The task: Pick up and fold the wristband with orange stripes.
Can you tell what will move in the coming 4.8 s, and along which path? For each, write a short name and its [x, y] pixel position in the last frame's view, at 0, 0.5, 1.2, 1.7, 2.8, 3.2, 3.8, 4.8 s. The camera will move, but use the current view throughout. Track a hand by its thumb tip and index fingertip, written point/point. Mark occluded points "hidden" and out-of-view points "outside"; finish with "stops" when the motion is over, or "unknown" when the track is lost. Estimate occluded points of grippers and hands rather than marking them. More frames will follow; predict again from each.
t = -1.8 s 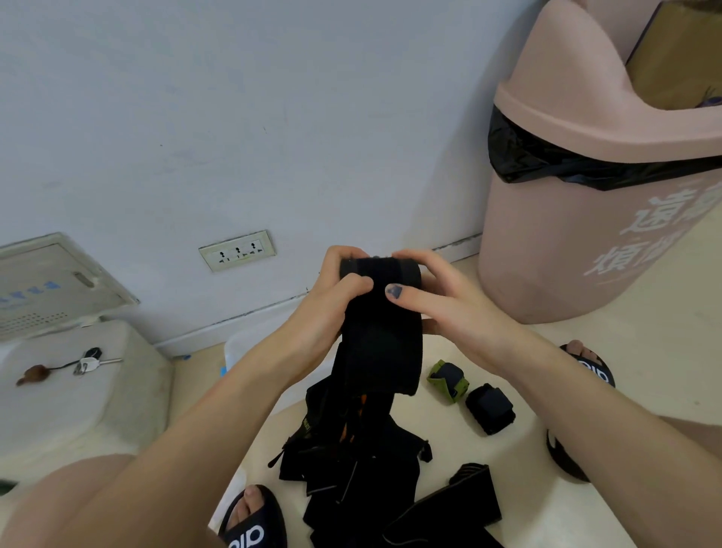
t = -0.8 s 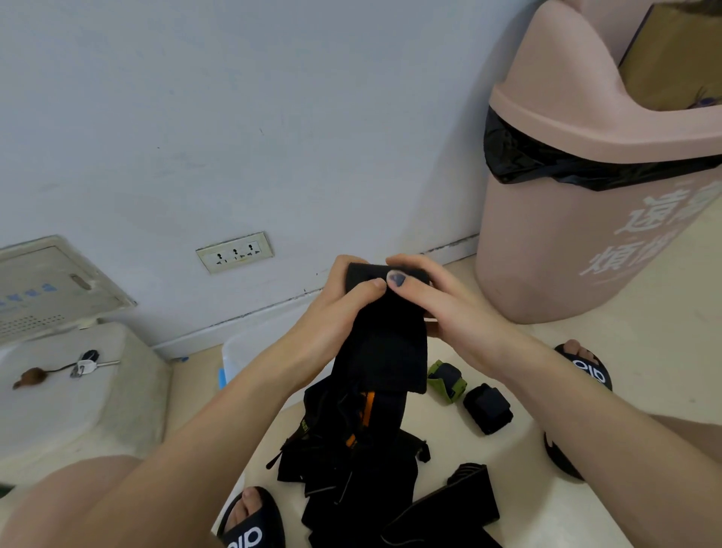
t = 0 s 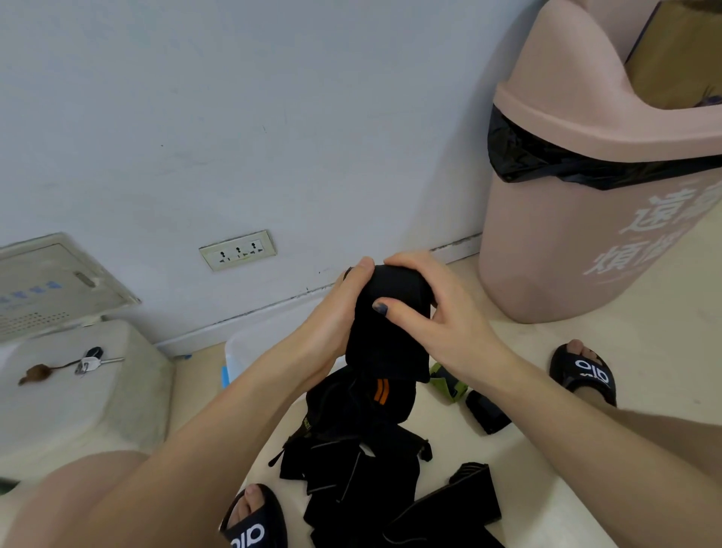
black wristband with orange stripes: [389, 328] [396, 312] [389, 304] [393, 310] [407, 311] [399, 323] [390, 328] [389, 307]
left hand: [367, 260]/[391, 283] [379, 270]/[379, 272] [393, 279]/[379, 257] [395, 293]/[377, 253] [386, 338]/[377, 315] [362, 258]/[387, 279] [370, 256]/[398, 281] [361, 256]/[377, 286]
right hand: [377, 300]/[379, 267] [437, 240]/[416, 246] [433, 238]/[409, 254] [399, 261]/[389, 257] [422, 257]/[418, 239] [405, 273]/[407, 243] [392, 302]/[392, 260] [386, 289]/[392, 264]

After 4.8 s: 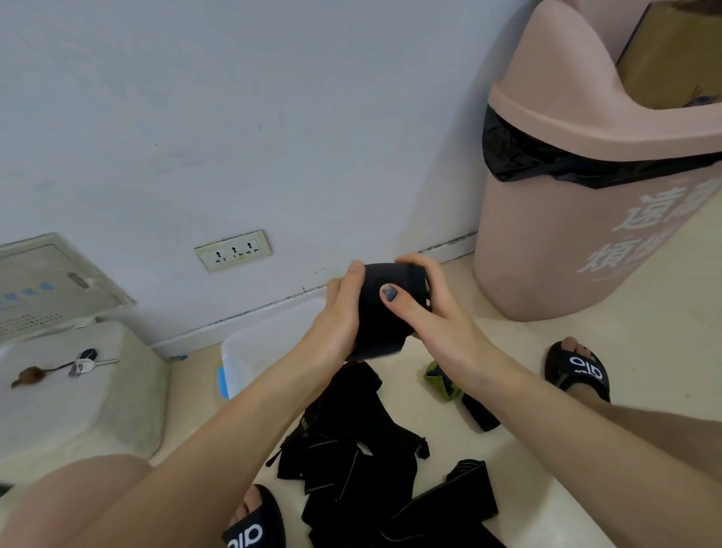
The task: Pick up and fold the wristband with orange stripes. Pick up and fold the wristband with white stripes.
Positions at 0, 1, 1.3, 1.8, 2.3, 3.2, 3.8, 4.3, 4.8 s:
black wristband with orange stripes: [387, 305] [368, 296] [383, 321] [401, 340] [409, 351] [435, 391] [439, 405] [448, 410] [448, 410]
black wristband with white stripes: [334, 468] [334, 468] [334, 468] [334, 468] [334, 468] [334, 468] [327, 449] [328, 450] [326, 473]
black wristband with white stripes: [451, 501] [451, 501] [451, 501] [451, 501] [451, 501] [451, 501] [451, 501] [438, 502] [430, 517]
left hand: [359, 254]/[374, 284] [368, 268]/[363, 286] [381, 288]/[381, 300] [404, 306]/[401, 317] [415, 315]/[416, 333] [383, 383]/[376, 388] [346, 470]/[342, 433] [332, 461]/[331, 443] [333, 438]/[334, 423]
right hand: [383, 287]/[390, 263] [378, 323]/[376, 313] [391, 310]/[391, 315] [420, 297]/[419, 305] [426, 320]/[413, 316] [436, 411]/[443, 377] [440, 417]/[451, 396] [440, 509]/[430, 467] [430, 489]/[433, 490]

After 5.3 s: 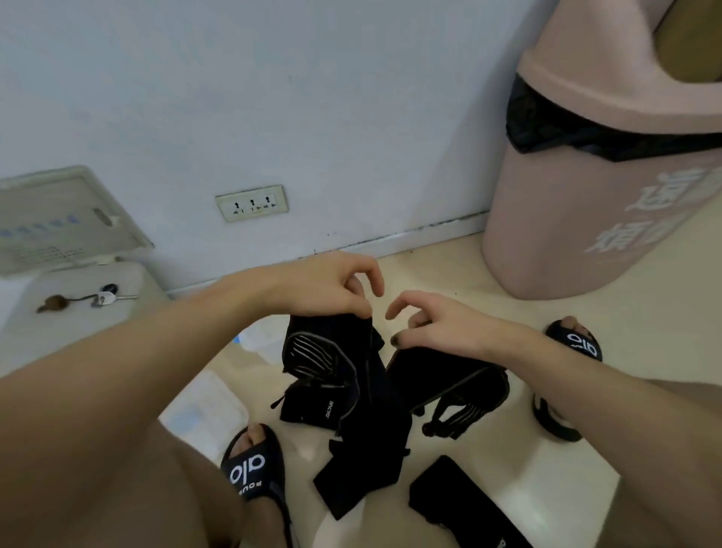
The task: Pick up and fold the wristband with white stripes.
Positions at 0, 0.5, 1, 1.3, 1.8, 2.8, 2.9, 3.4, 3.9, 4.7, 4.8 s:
black wristband with white stripes: [329, 356] [334, 299] [374, 305] [370, 299] [350, 295] [372, 303] [361, 304] [353, 301] [333, 309] [351, 333] [345, 331]
black wristband with white stripes: [449, 380] [442, 367] [443, 329] [440, 331] [451, 331] [445, 324] [442, 324] [443, 318] [441, 258] [445, 250] [450, 248]
left hand: [368, 309]/[382, 296] [332, 257]/[342, 243] [360, 317]/[385, 270] [382, 311]/[386, 284] [332, 277]/[304, 281] [376, 303]/[381, 284] [385, 302]/[372, 301] [364, 297]/[364, 295] [330, 276]/[360, 261] [381, 287]/[360, 291] [367, 282]/[350, 289]
right hand: [392, 339]/[384, 321] [387, 345]/[389, 344] [379, 298]/[380, 299] [382, 290]/[384, 293] [406, 295]/[407, 293] [383, 293]/[375, 288] [382, 293]/[372, 286] [389, 277]/[389, 284] [414, 211]/[408, 197] [435, 201]/[428, 177] [446, 201]/[439, 176]

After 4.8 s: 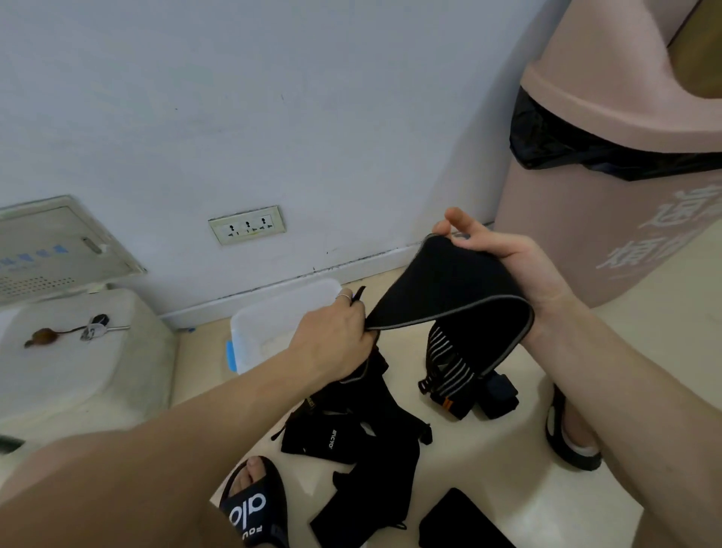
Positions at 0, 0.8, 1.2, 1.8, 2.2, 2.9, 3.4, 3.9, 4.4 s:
black wristband with white stripes: [347, 380] [330, 367] [334, 367] [335, 367] [337, 336] [338, 340] [341, 288] [333, 309] [337, 262]
black wristband with white stripes: [460, 289] [379, 315] [407, 335] [417, 357] [412, 343] [388, 353] [386, 373] [371, 336] [370, 340]
left hand: [369, 317]/[351, 324] [362, 303]/[357, 310] [343, 314]/[338, 312] [351, 311]/[344, 307] [344, 306]/[350, 294] [351, 278]/[354, 289] [354, 272]/[356, 279] [330, 259]/[346, 246] [330, 246]/[343, 236]
right hand: [455, 243]/[446, 213] [370, 288]/[390, 303] [402, 316]/[372, 302] [390, 328]/[379, 330] [388, 300]/[392, 313] [385, 280]/[357, 295] [377, 299]/[340, 301] [381, 288]/[375, 294] [365, 281]/[365, 286]

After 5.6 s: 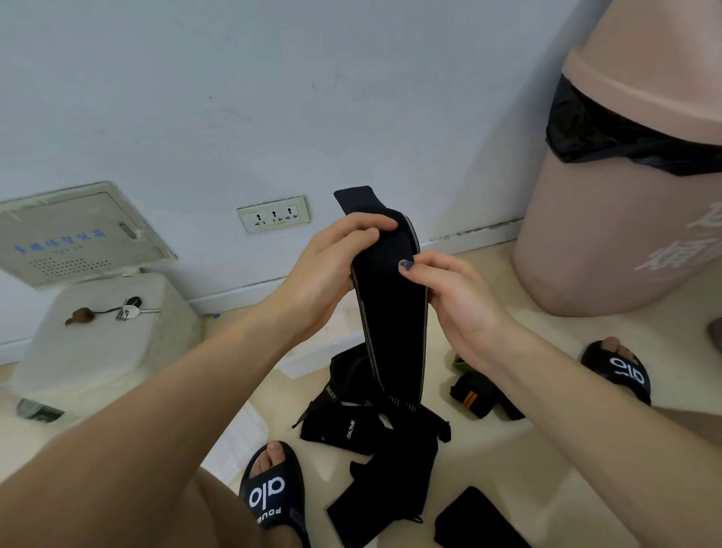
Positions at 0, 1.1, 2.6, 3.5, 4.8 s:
black wristband with white stripes: [384, 271] [389, 273] [388, 298] [407, 310] [426, 329]
black wristband with white stripes: [395, 328] [400, 332] [395, 332] [415, 336] [435, 337]
left hand: [369, 235]/[396, 229] [376, 253]/[398, 228] [367, 233]/[369, 208] [393, 263]/[393, 258] [416, 316]/[421, 294]
right hand: [401, 265]/[398, 276] [401, 267]/[402, 280] [404, 247]/[383, 258] [421, 258]/[409, 264] [442, 274]/[446, 264]

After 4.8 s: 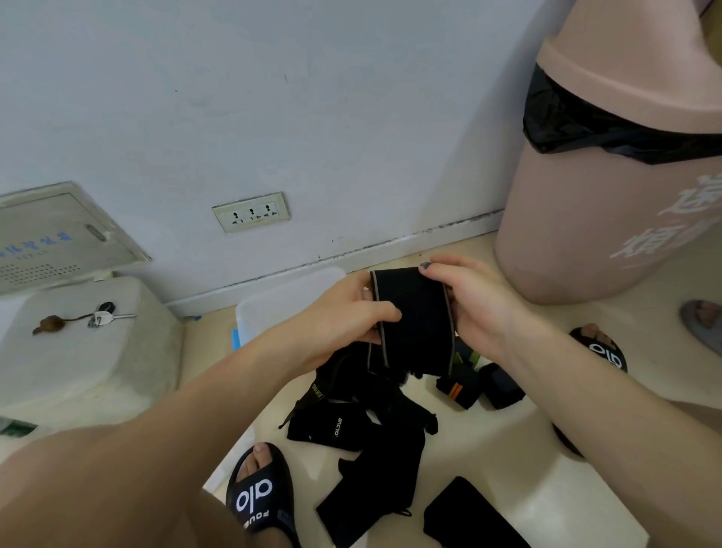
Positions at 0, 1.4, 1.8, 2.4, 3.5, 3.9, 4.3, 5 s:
black wristband with white stripes: [406, 325] [398, 309] [394, 303] [393, 293] [388, 287] [383, 284] [385, 278] [372, 251]
black wristband with white stripes: [415, 333] [396, 324] [385, 334] [387, 330] [386, 341] [375, 354] [386, 340] [374, 317]
left hand: [395, 313]/[400, 290] [394, 303]/[390, 256] [390, 298]/[385, 252] [379, 282]/[384, 253] [374, 247]/[377, 240] [359, 253]/[369, 241] [366, 245]/[376, 237] [361, 231]/[369, 213]
right hand: [421, 270]/[425, 258] [411, 274]/[410, 251] [415, 289]/[414, 253] [413, 291]/[413, 245] [404, 256]/[396, 249] [394, 256]/[385, 249] [397, 253]/[386, 245] [386, 230]/[367, 212]

